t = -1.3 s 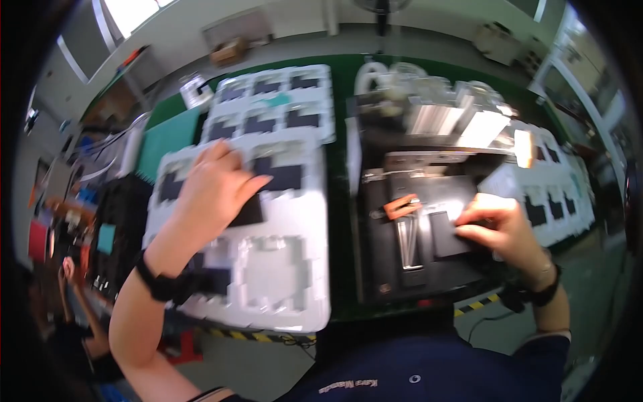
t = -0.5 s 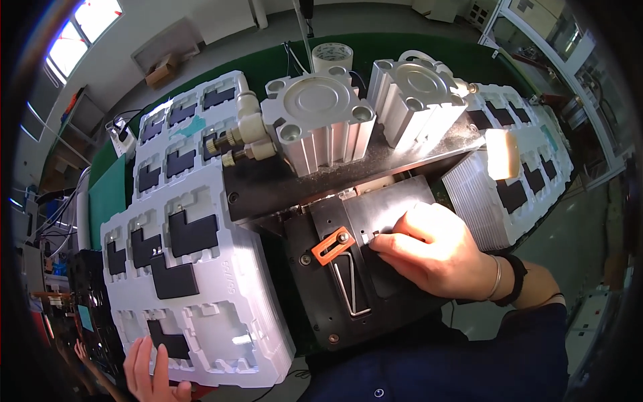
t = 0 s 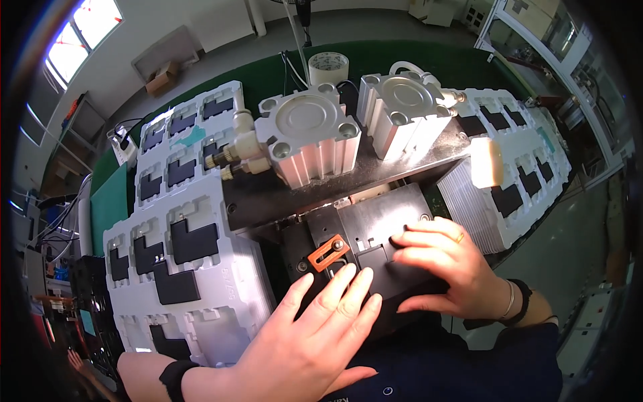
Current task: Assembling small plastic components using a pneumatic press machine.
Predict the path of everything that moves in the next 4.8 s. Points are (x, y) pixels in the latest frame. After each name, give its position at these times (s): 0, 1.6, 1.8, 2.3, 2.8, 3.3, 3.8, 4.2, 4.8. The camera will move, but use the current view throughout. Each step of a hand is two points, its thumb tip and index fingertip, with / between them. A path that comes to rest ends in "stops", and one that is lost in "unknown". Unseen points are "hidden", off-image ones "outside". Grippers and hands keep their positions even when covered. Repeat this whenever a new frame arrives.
black L-shaped plastic part: (382, 273) (381, 259) (323, 297) (146, 323) (152, 326) (147, 337) (142, 347) (139, 345) (137, 344)
black L-shaped plastic part: (175, 285) (175, 285) (175, 285) (181, 274) (188, 322) (413, 261) (386, 285) (382, 282) (365, 245)
left hand: (368, 378)/(371, 307) (366, 312)/(372, 275) (270, 331)/(274, 282) (135, 332)/(119, 318) (152, 324)/(143, 318) (138, 315)/(139, 315) (127, 332)/(130, 333) (123, 336)/(125, 336) (369, 350)/(363, 283)
right hand: (401, 296)/(397, 250) (403, 288)/(395, 296) (360, 344)/(346, 333) (203, 289)/(192, 263) (235, 324)/(210, 310) (431, 265)/(429, 247) (387, 272)/(375, 259) (391, 273)/(369, 255) (391, 272)/(386, 245)

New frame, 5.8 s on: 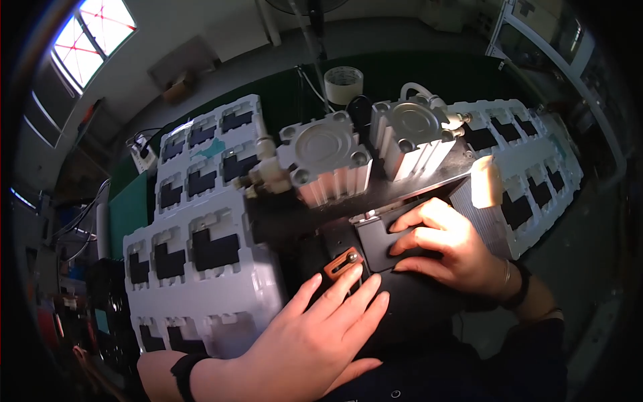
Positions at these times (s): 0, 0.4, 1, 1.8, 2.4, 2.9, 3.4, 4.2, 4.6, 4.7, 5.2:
black L-shaped plastic part: (151, 341) (151, 341) (151, 341) (151, 341) (151, 341) (151, 341) (151, 341) (151, 341) (151, 341) (151, 341) (123, 336)
black L-shaped plastic part: (380, 247) (401, 293) (238, 332) (243, 346) (243, 346) (243, 346) (243, 346) (243, 346) (243, 346) (243, 346) (236, 345)
black L-shaped plastic part: (185, 342) (185, 342) (207, 339) (302, 283) (309, 291) (312, 287) (288, 289) (202, 327) (202, 327) (202, 327) (172, 334)
white six-pocket plastic tray: (196, 286) (196, 286) (196, 286) (196, 286) (196, 286) (196, 286) (196, 286) (196, 286) (196, 286) (191, 290) (168, 280)
left hand: (372, 366)/(376, 304) (146, 322)/(143, 313) (204, 321)/(193, 322) (270, 295)/(275, 259) (280, 294)/(285, 265) (280, 290)/(286, 272) (235, 290)/(239, 265) (139, 323)/(138, 327) (140, 317)/(144, 327) (134, 314)/(140, 322) (100, 325)/(97, 302)
right hand: (402, 271)/(402, 253) (414, 309)/(417, 296) (273, 365)/(252, 346) (324, 310)/(310, 291) (328, 317)/(316, 302) (328, 313)/(314, 300) (335, 326)/(308, 280) (443, 272)/(446, 269) (439, 280)/(430, 278) (437, 280)/(428, 277) (382, 322)/(364, 313)

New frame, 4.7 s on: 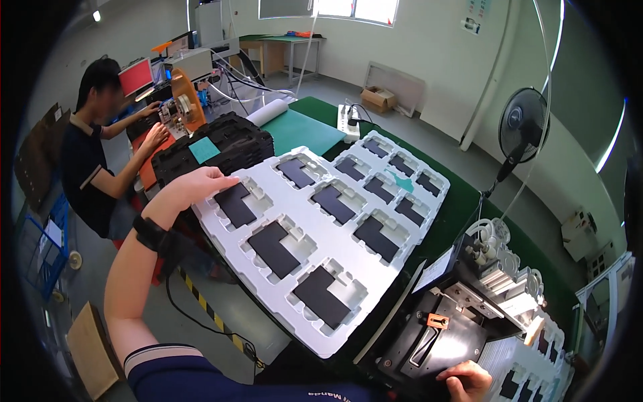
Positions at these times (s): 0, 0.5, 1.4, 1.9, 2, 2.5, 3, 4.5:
black L-shaped plastic part: (234, 207) (212, 177) (520, 388) (512, 384) stops
black L-shaped plastic part: (320, 296) (318, 292) outside (540, 395) stops
black L-shaped plastic part: (272, 251) (257, 229) (535, 401) (528, 390) stops
white six-pocket plastic tray: (306, 229) (296, 205) (566, 387) (538, 365) (540, 355) stops
black L-shaped plastic part: hidden hidden (366, 235) (366, 235) (366, 235) (366, 235) (368, 232) (437, 354)
black L-shaped plastic part: hidden hidden (298, 183) (298, 183) (298, 183) (298, 183) (302, 180) (337, 237)
left hand: (237, 181)/(223, 189) (211, 149)/(228, 138) (509, 394)/(521, 358) outside/(473, 381) outside (281, 173)/(286, 166) (299, 185)/(311, 175) outside/(412, 367)
right hand: (448, 376)/(445, 371) (399, 372)/(395, 358) unknown

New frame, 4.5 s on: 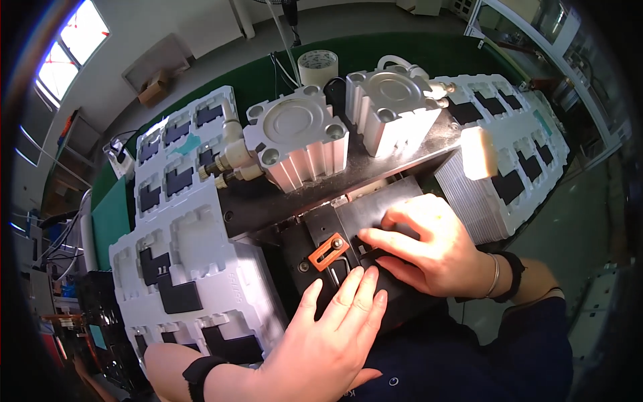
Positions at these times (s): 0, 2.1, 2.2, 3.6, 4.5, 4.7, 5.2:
black L-shaped plastic part: (382, 269) (389, 239) (390, 239) (381, 275) (362, 232) (361, 229) (368, 230)
left hand: (376, 373)/(374, 300) (385, 336)/(388, 274) (384, 334)/(387, 275) (363, 375)/(382, 307) (378, 359)/(363, 279) (376, 344)/(359, 262) (365, 335)/(363, 258)
right hand: (385, 262)/(372, 240) (410, 255)/(409, 233) (410, 255)/(412, 232) (389, 268)/(376, 253) (394, 265)/(386, 237) (390, 255)/(381, 228) (392, 251)/(383, 223)

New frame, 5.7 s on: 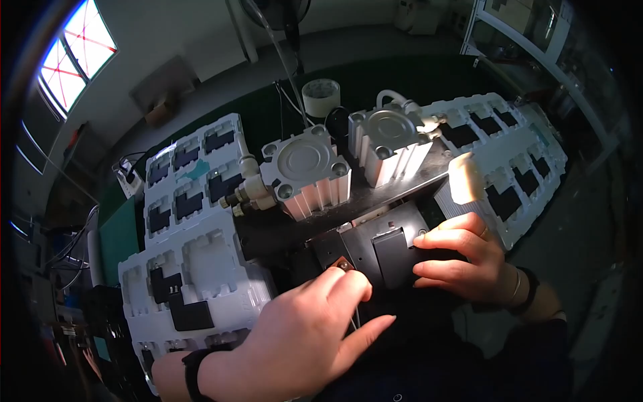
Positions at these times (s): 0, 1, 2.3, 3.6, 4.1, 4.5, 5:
black L-shaped plastic part: (396, 259) (141, 288) (135, 294) stops
black L-shaped plastic part: (189, 315) (185, 299) (382, 286) (367, 251) (379, 257) (375, 251) (393, 276)
left hand: (382, 328)/(363, 294) (147, 300)/(132, 283) (373, 382)/(389, 313) (384, 349)/(365, 270) (384, 352)/(369, 274) (386, 346)/(370, 271) (378, 304)/(369, 284)
right hand: (417, 285)/(415, 269) (204, 309)/(199, 284) (394, 280)/(371, 261) (396, 272)/(387, 248) (398, 268)/(384, 247) (398, 269)/(386, 248) (408, 295)/(391, 243)

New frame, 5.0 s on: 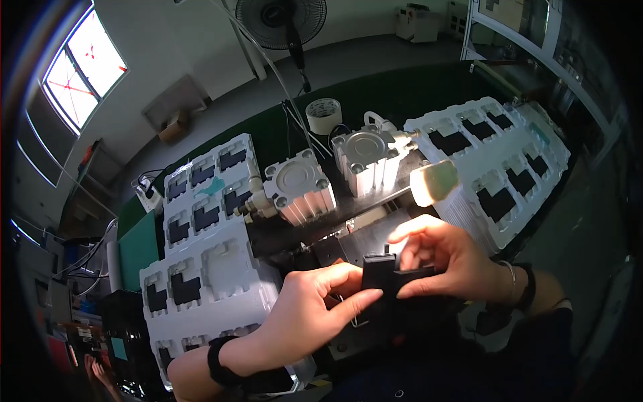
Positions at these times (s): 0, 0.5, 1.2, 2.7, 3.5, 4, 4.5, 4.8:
black L-shaped plastic part: (387, 275) (371, 282) (227, 273) stops
black L-shaped plastic part: (185, 289) (185, 289) (185, 289) (191, 266) (423, 279) (389, 292) (384, 288) (384, 291)
black L-shaped plastic part: (201, 353) (201, 353) (201, 353) hidden (234, 317) (234, 309) (234, 300) (234, 300)
left hand: (373, 300)/(366, 283) (367, 306)/(370, 294) (216, 285)/(220, 293) (244, 344)/(226, 338) (246, 295)/(230, 295) (310, 344)/(299, 311) (385, 378)/(390, 317) (381, 379)/(393, 315)
right hand: (400, 292)/(383, 245) (378, 286)/(357, 265) (430, 292)/(426, 274) (205, 276)/(199, 261) (442, 284)/(429, 266) (385, 278)/(385, 268) (393, 287)/(379, 270) (396, 289)/(378, 275)

